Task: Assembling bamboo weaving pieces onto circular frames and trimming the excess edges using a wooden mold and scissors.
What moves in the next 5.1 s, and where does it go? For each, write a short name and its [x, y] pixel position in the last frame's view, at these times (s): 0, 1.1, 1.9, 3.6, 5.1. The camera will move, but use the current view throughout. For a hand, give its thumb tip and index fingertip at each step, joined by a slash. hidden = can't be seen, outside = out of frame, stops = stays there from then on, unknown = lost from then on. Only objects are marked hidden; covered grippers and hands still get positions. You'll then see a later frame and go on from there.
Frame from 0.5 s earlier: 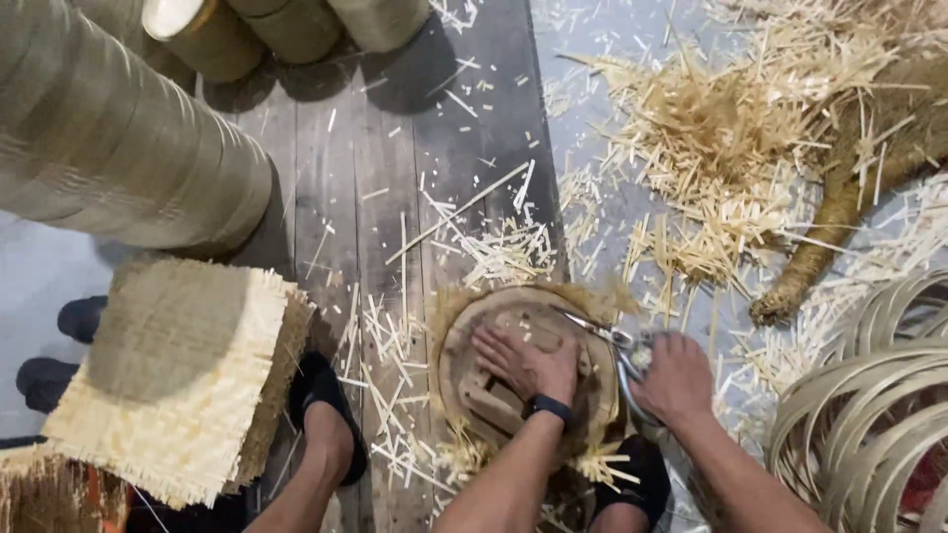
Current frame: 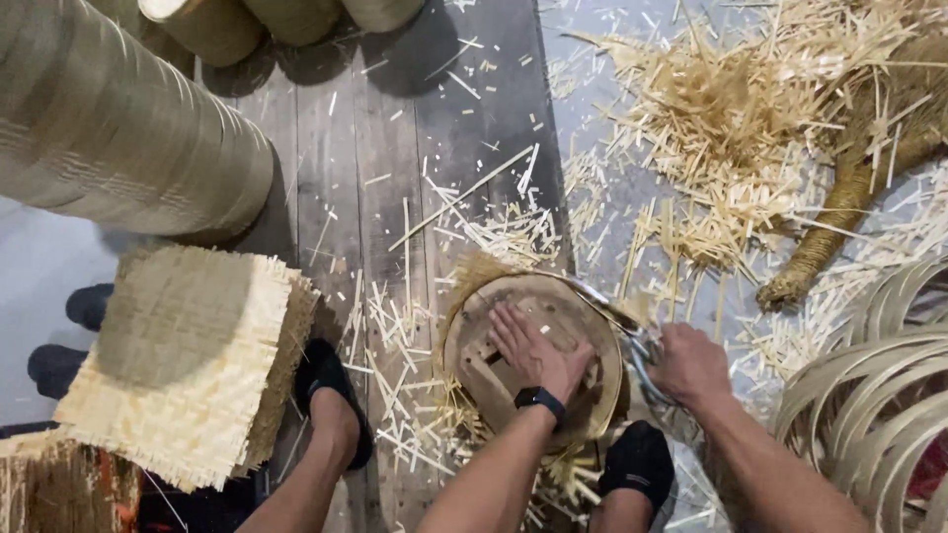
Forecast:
round wooden mold with woven bamboo hoop frame: [533, 360] [527, 368] [521, 372] [520, 384] [509, 373]
curved woven bamboo offcut: hidden hidden hidden [616, 287] [625, 245]
left hand: [584, 344]/[505, 302] [575, 400]/[544, 319] [541, 433]/[564, 354] [550, 440]/[539, 368] [545, 426]/[537, 345]
right hand: [650, 358]/[665, 337] [638, 361]/[670, 340] [649, 352]/[669, 338] [642, 333]/[643, 333] [626, 356]/[645, 337]

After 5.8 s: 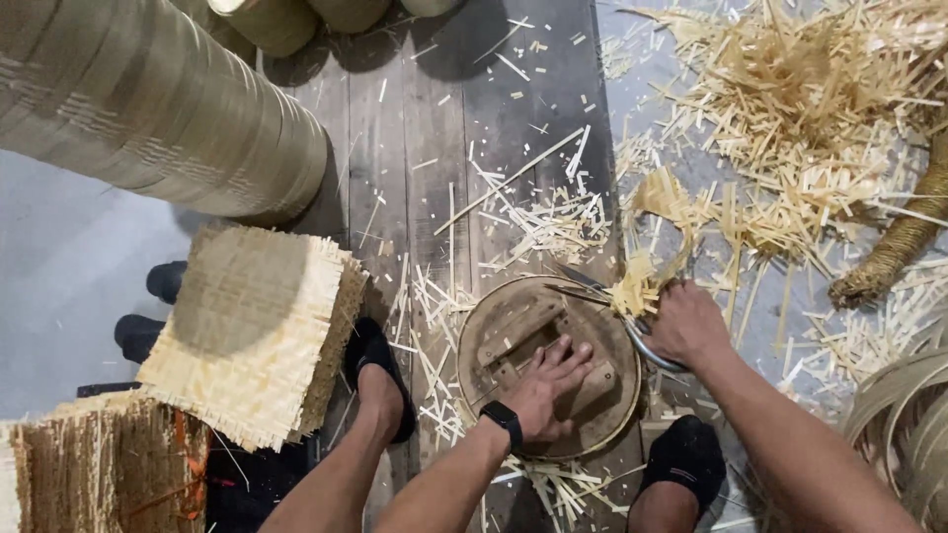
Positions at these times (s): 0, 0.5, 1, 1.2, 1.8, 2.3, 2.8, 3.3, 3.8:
metal scissors: [628, 311] [692, 312] [742, 292] stops
round wooden mold with woven bamboo hoop frame: [548, 366] [545, 362] [546, 370] [544, 371] [538, 362] [543, 367] [555, 328] [551, 319] [539, 285]
curved woven bamboo offcut: [664, 204] [659, 176] [669, 151] stops
left hand: [564, 428]/[592, 362] [556, 428]/[590, 375] [560, 275]/[557, 265] [579, 286]/[570, 289] [489, 292]/[477, 293] [468, 332]/[458, 335] [496, 377]/[491, 378] [531, 403]/[530, 403] [503, 358]/[487, 314]
right hand: [635, 326]/[677, 334] [690, 324]/[712, 314] [683, 344]/[708, 336] [622, 363]/[627, 366] [619, 395]/[625, 396] [626, 401]/[628, 403] [640, 364]/[642, 360] [619, 359]/[636, 350] [561, 311]/[549, 310]

